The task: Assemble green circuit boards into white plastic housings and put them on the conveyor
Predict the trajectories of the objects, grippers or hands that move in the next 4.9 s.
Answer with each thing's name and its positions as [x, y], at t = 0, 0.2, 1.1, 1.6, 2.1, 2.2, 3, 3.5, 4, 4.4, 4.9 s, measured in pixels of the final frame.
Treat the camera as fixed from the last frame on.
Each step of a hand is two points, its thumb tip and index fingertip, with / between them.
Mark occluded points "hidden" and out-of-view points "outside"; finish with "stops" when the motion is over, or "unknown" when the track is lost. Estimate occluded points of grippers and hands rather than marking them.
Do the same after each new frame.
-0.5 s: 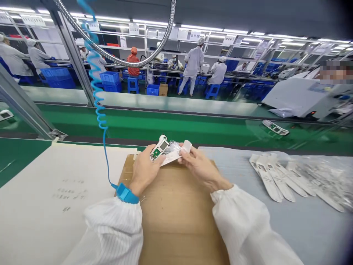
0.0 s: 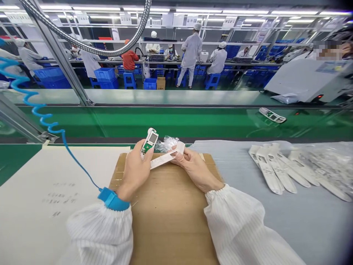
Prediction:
white thermometer housing with green circuit board: [149, 144] [158, 142] hidden hidden hidden hidden [139, 128] [65, 123] stops
white plastic cover with display window: [167, 156] [170, 156] [183, 164] [168, 160] [179, 150] [174, 147] [138, 126] [65, 122] stops
left hand: [151, 148]/[150, 141] [154, 147]/[156, 141] [181, 168]/[173, 165] [178, 160]/[177, 148] [164, 154]/[164, 164] [160, 149]/[160, 170] [133, 140]/[136, 137] [137, 141]/[137, 137] [155, 158]/[157, 155] stops
right hand: [175, 152]/[170, 150] [176, 151]/[170, 149] [196, 138]/[185, 150] [178, 147]/[171, 150] [189, 140]/[183, 142] [188, 140]/[178, 141] [179, 150]/[180, 145] [179, 150]/[179, 146] [176, 154]/[178, 146] stops

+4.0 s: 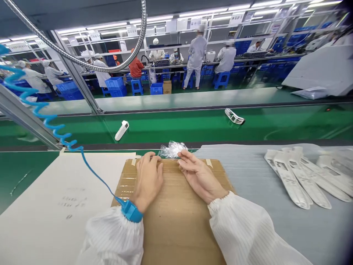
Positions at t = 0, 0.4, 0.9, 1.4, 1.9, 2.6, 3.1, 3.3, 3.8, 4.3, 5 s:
white thermometer housing with green circuit board: [234, 117] [234, 117] [234, 117] [234, 117] [234, 117] [234, 117] [234, 117] [234, 117] [180, 121] [179, 122] [170, 159]
left hand: [160, 164]/[162, 161] [158, 164]/[160, 161] [157, 164]/[160, 162] [156, 163]/[160, 161] [153, 161]/[155, 163] [153, 156]/[154, 148] [152, 168]/[150, 149] [153, 165]/[149, 149] [156, 161]/[154, 151] [159, 156]/[156, 151] [171, 166]/[176, 162]
right hand: [179, 161]/[183, 152] [179, 161]/[182, 153] [179, 161]/[182, 154] [179, 161]/[182, 154] [179, 162]/[181, 154] [179, 162]/[181, 154] [179, 161]/[182, 155] [180, 161]/[181, 154] [185, 130]/[185, 126] [182, 124]/[182, 121] [182, 150]/[181, 148]

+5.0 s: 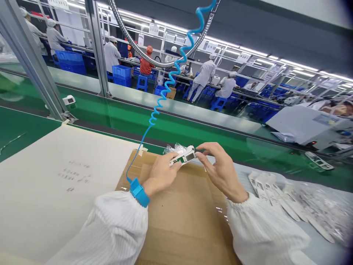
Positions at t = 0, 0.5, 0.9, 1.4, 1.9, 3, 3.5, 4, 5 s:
white thermometer housing with green circuit board: [183, 157] [166, 146] [161, 146] [165, 145] [172, 146] [185, 148] [195, 154] [214, 174] [199, 160]
white plastic cover with display window: [266, 194] [266, 194] [266, 194] [266, 194] [273, 204] [191, 157] [192, 159] [210, 179] [197, 163]
left hand: [181, 163]/[185, 161] [168, 151]/[169, 151] [163, 152]/[163, 150] [166, 150]/[165, 150] [171, 149]/[166, 150] [178, 153]/[178, 147] [186, 162]/[183, 154] [199, 184]/[190, 177] [185, 168]/[187, 158]
right hand: [196, 151]/[194, 150] [187, 147]/[186, 149] [181, 150]/[179, 154] [251, 171]/[242, 164] [253, 171]/[258, 176] [195, 158]/[188, 152] [199, 158]/[191, 149] [222, 152]/[208, 164] [208, 152]/[201, 155]

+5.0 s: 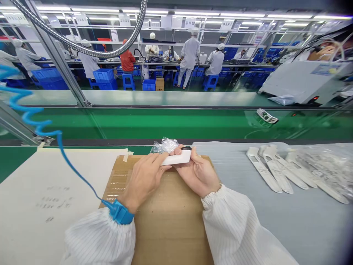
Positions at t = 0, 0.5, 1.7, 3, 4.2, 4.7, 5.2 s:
white thermometer housing with green circuit board: [174, 158] [170, 163] [48, 129] stops
white plastic cover with display window: [174, 160] [169, 159] [48, 128] stops
left hand: [170, 166]/[171, 154] [163, 154]/[165, 157] [150, 157]/[150, 152] [145, 154]/[146, 152] [148, 157]/[149, 155] [146, 155]/[147, 154] [145, 156]/[147, 154]
right hand: [189, 143]/[183, 148] [181, 146]/[170, 146] [172, 160]/[174, 150] [171, 161]/[174, 151] [162, 165]/[165, 157] [170, 161]/[173, 152] [169, 164]/[173, 153]

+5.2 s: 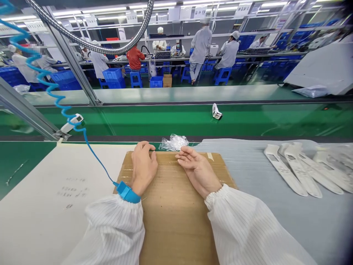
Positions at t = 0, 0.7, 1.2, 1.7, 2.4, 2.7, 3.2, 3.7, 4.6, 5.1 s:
white thermometer housing with green circuit board: [216, 112] [216, 112] [216, 112] [216, 112] [216, 112] [167, 111] [129, 160] [153, 164] [148, 153] [135, 147]
white plastic cover with display window: [285, 172] [285, 172] [285, 172] [285, 172] [285, 172] [285, 172] [285, 172] [285, 172] [285, 172] [272, 166]
left hand: [153, 152]/[155, 150] [151, 151]/[154, 149] [149, 152]/[151, 142] [162, 147]/[151, 135] [149, 151]/[151, 143] [149, 148]/[152, 144] [161, 152]/[163, 135] [171, 156]/[176, 143] [167, 151]/[164, 151] [156, 146]/[155, 146]
right hand: [178, 160]/[182, 149] [178, 160]/[182, 149] [179, 160]/[182, 149] [178, 159]/[182, 149] [187, 121]/[188, 117] [178, 116]/[178, 112] [177, 158]/[171, 147] [181, 166]/[172, 151] [185, 151]/[184, 156] [223, 139]/[218, 136]

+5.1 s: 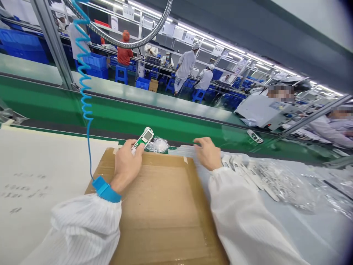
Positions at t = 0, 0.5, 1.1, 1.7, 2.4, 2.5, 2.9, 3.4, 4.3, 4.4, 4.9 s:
white thermometer housing with green circuit board: [142, 140] [126, 138] [164, 147] [180, 155] [162, 153] [162, 153] [173, 154] [125, 128] [114, 115] stops
white plastic cover with display window: [225, 169] [219, 164] [161, 154] [174, 159] [155, 160] [156, 159] [168, 157] [124, 127] [114, 114] stops
left hand: [142, 144]/[140, 144] [155, 145]/[151, 142] [156, 156]/[159, 146] [170, 165]/[169, 158] [172, 162]/[168, 148] [171, 161]/[168, 148] [169, 164]/[167, 148] [126, 136]/[124, 127] [138, 145]/[139, 142] [137, 146]/[139, 142] [140, 151]/[142, 147]
right hand: [197, 146]/[193, 143] [218, 144]/[221, 148] [169, 152]/[164, 147] [187, 141]/[176, 147] [167, 150]/[160, 151] [168, 149]/[161, 150] [179, 143]/[171, 149] [171, 148]/[168, 147] [172, 148]/[171, 147] [169, 150]/[171, 146] [166, 159]/[169, 148]

